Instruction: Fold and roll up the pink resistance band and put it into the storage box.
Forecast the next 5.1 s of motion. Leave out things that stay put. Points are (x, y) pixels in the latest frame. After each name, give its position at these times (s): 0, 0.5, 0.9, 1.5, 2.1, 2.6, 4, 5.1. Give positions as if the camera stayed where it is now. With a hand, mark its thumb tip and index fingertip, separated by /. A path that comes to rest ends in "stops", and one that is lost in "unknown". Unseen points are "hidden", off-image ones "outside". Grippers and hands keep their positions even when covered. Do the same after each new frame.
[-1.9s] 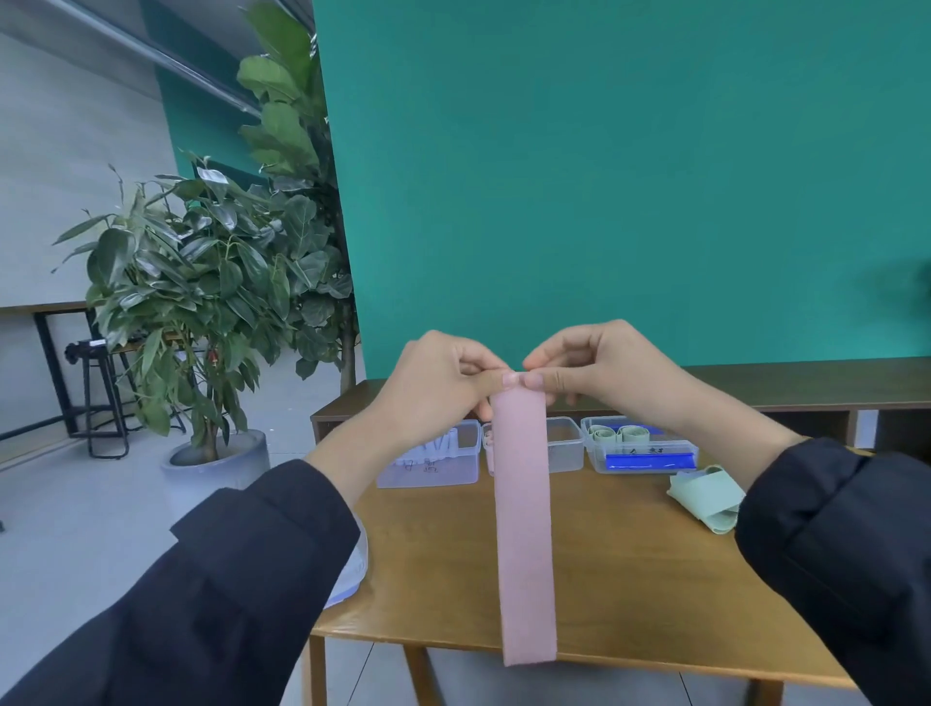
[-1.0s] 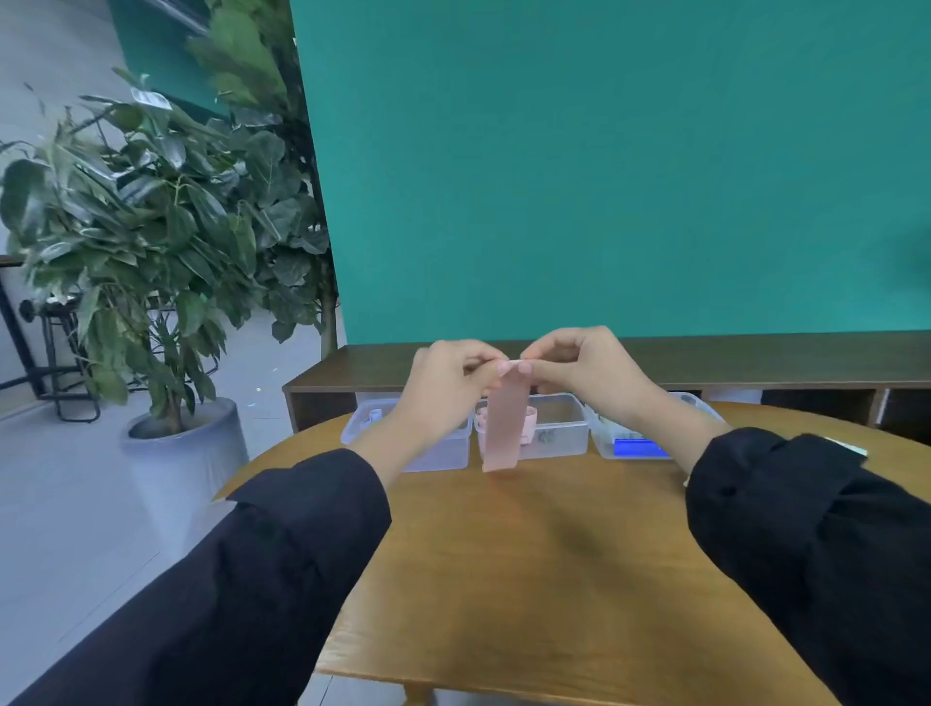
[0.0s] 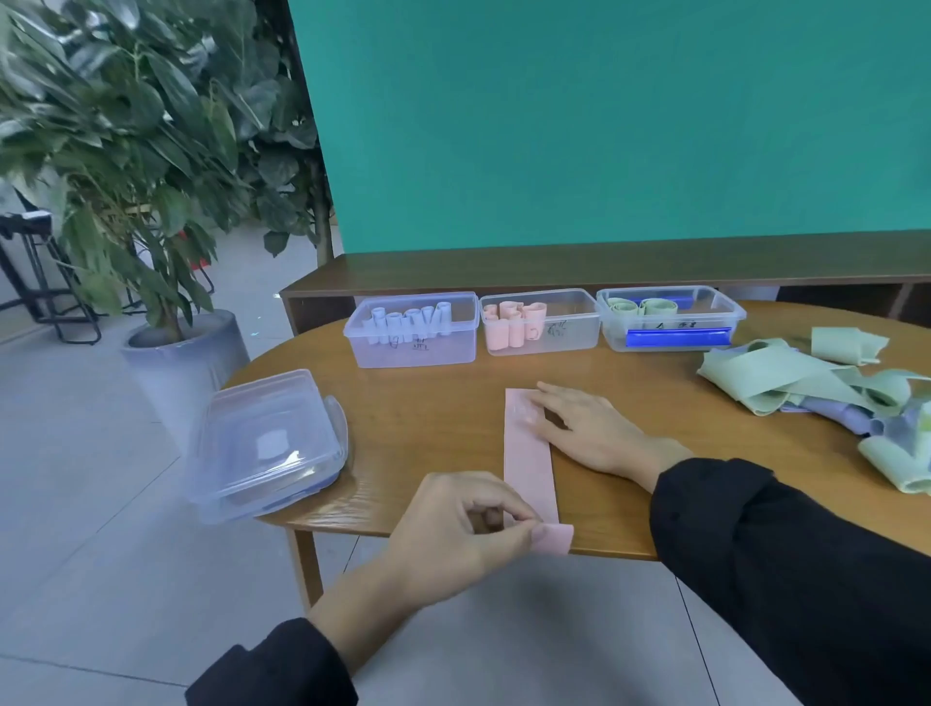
pink resistance band: (529, 466) (528, 459) (528, 433) stops
left hand: (536, 527)/(537, 533) (531, 520)/(528, 527) (537, 500)/(539, 501) (538, 518)/(542, 504) (535, 523)/(540, 508) (528, 524)/(527, 513) (529, 520)/(531, 516) (522, 509)/(530, 490)
right hand: (530, 414)/(525, 391) (526, 384)/(516, 380) (522, 358)/(518, 350) (529, 398)/(532, 380) (559, 481)/(541, 447) (561, 480)/(546, 453) (559, 521)/(548, 518) (557, 492)/(561, 485)

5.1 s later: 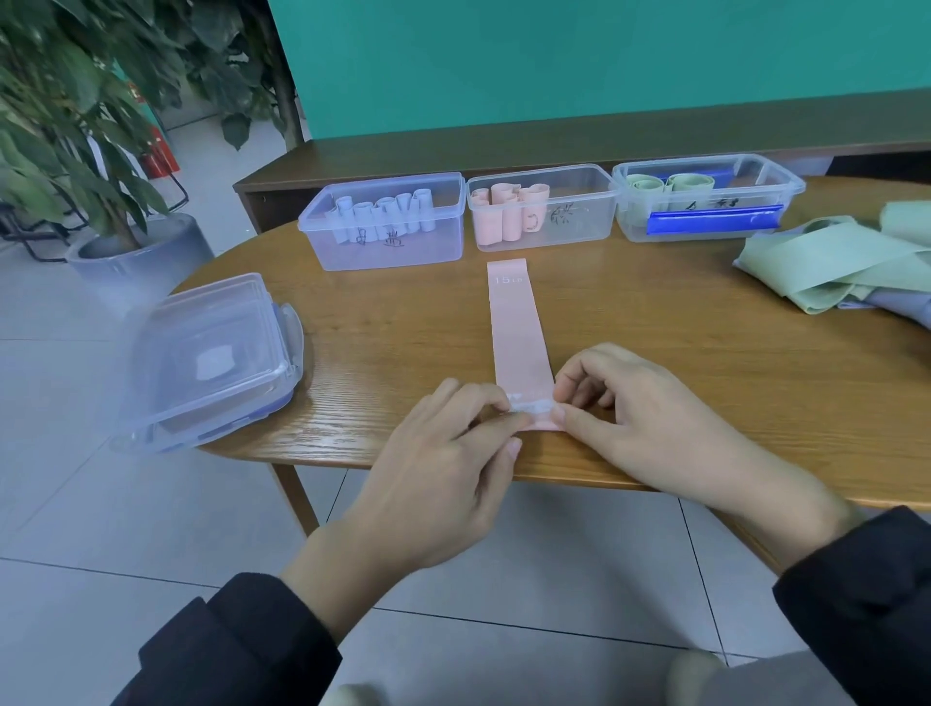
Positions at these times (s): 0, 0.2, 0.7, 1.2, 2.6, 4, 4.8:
pink resistance band: (518, 344) (519, 342) (516, 339) (515, 330) (513, 311) (513, 287) (511, 276)
left hand: (509, 434)/(522, 411) (517, 436)/(518, 403) (524, 433)/(514, 399) (528, 416)/(517, 376) (527, 395)/(517, 345) (545, 346)/(518, 311) (545, 327)/(519, 308)
right hand: (555, 412)/(560, 403) (553, 398)/(560, 395) (555, 425)/(536, 410) (550, 418)/(524, 382) (535, 399)/(520, 348) (538, 357)/(520, 311) (539, 335)/(515, 298)

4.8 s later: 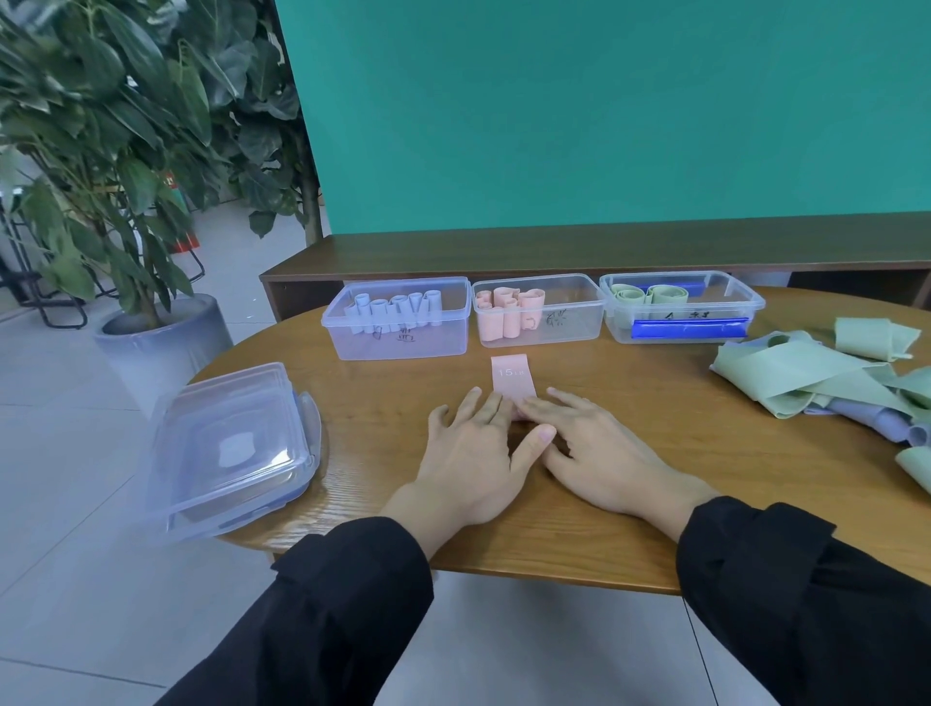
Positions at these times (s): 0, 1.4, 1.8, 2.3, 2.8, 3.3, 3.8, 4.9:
pink resistance band: (512, 378) (508, 365) (510, 360) (511, 354) (512, 355) (517, 354) (521, 377) (498, 376)
left hand: (544, 428)/(519, 405) (541, 396)/(515, 372) (539, 383)/(516, 371) (537, 367)/(516, 361) (526, 359)/(524, 358) (509, 364)/(508, 343) (516, 377)/(513, 377) (504, 394)/(491, 372)
right hand: (537, 433)/(516, 397) (538, 403)/(515, 365) (531, 397)/(517, 363) (529, 387)/(508, 374) (517, 372)/(515, 346) (518, 354)/(512, 359) (529, 368)/(519, 372) (510, 380)/(515, 378)

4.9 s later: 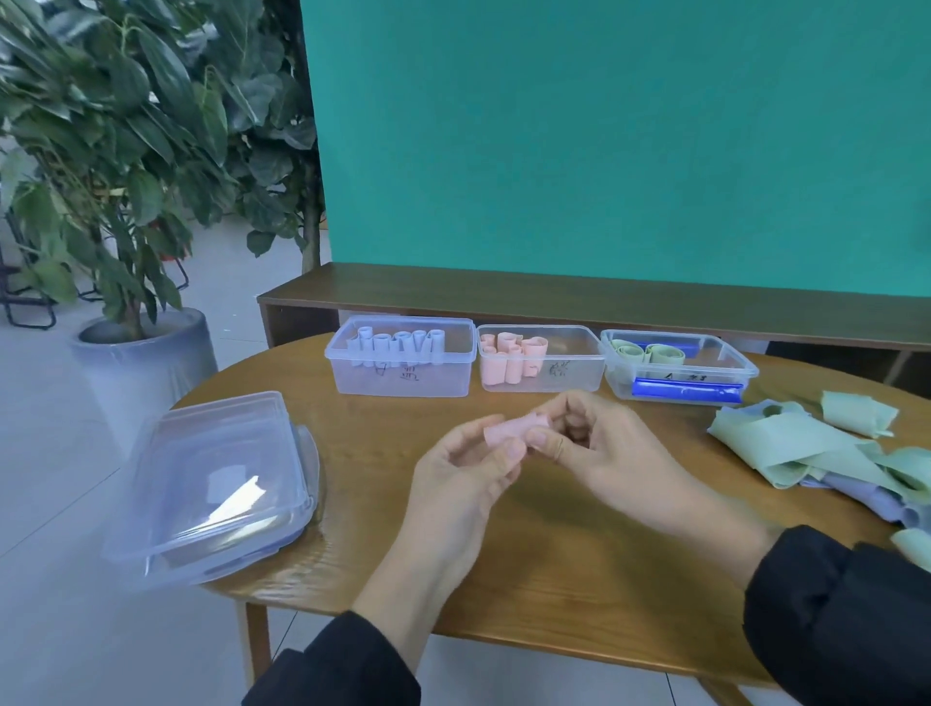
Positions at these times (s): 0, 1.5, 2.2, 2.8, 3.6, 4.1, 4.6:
pink resistance band: (515, 429) (534, 342) (508, 327) (535, 344) (533, 362) stops
left hand: (522, 449)/(507, 423) (495, 419)/(480, 393) (507, 433)/(502, 401) (506, 436)/(502, 408) (510, 438)/(505, 410) (512, 440)/(508, 409) (509, 441)/(510, 423)
right hand: (528, 434)/(532, 432) (539, 317)/(540, 318) (512, 300)/(518, 308) (533, 312)/(541, 316) (530, 352)/(531, 346) (529, 353)/(535, 349) (537, 346)/(540, 345)

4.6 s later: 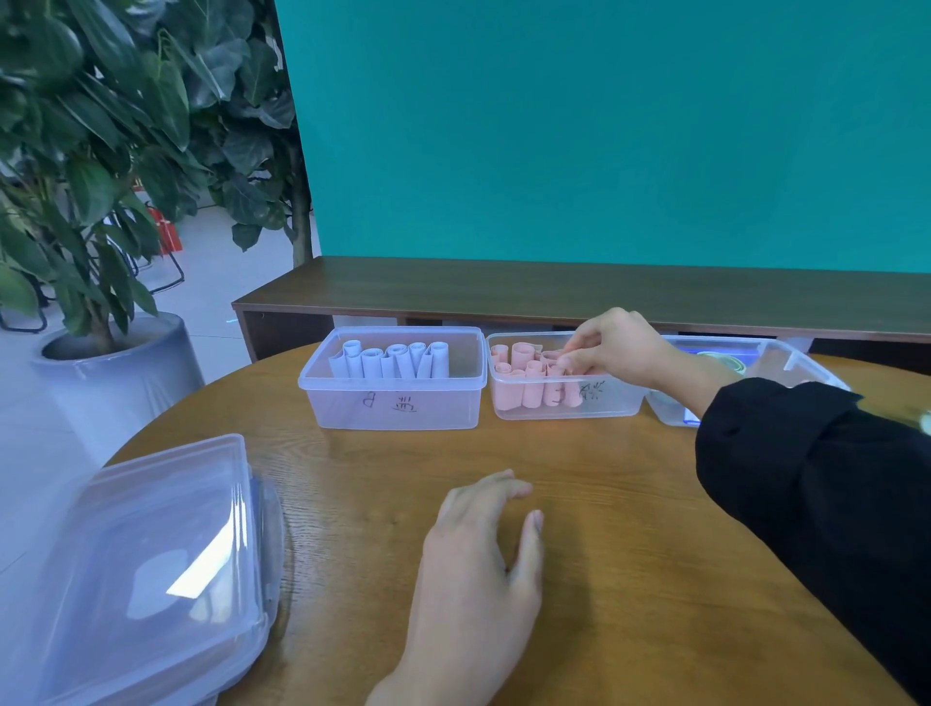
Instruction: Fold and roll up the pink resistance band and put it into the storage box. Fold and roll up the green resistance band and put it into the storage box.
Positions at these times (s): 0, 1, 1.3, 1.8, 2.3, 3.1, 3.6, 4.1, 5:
green resistance band: outside outside outside outside outside (838, 673) outside outside hidden
left hand: (537, 518)/(538, 490) (662, 553)/(641, 495) (692, 600)/(680, 543) (688, 591)/(686, 543) (690, 593)/(689, 547) (701, 556)/(666, 471) (712, 563)/(655, 429) (651, 536)/(650, 448) unknown
right hand: (562, 363)/(565, 362) outside/(914, 546) outside (905, 500)/(917, 481) (874, 486)/(885, 433) (770, 557)/(769, 387) (770, 581)/(756, 418) (707, 617)/(677, 476) unknown

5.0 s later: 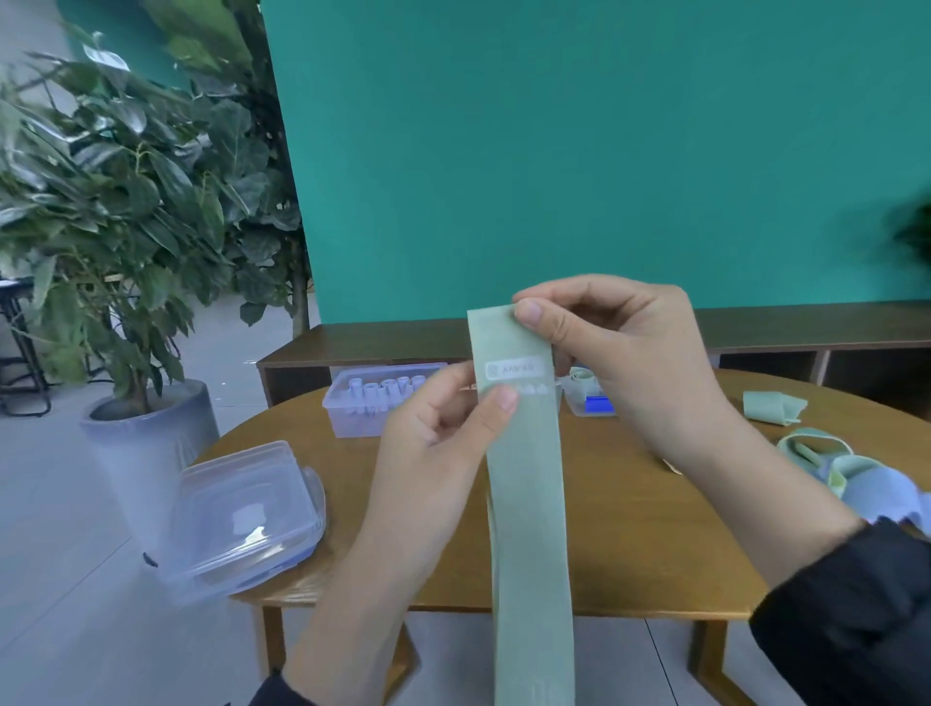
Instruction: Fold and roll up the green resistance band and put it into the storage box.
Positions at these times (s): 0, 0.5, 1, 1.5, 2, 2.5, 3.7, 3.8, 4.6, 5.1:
green resistance band: (528, 509) (526, 521) (508, 490) (510, 495) stops
left hand: (515, 395)/(524, 366) (536, 493)/(539, 466) (530, 486)/(522, 458) (526, 498)/(504, 453) (512, 519)/(502, 497) (512, 545)/(508, 527) (509, 585)/(512, 576) (511, 585)/(512, 578) (506, 564)/(493, 565) (497, 566)/(504, 570)
right hand: (528, 315)/(525, 312) (522, 366)/(519, 371) (514, 372)/(511, 376) (506, 395)/(507, 394) (506, 425)/(517, 413) (534, 540)/(531, 503) (532, 582)/(529, 578) (528, 582)/(529, 583) (524, 569)/(534, 571) (529, 570)/(520, 576)

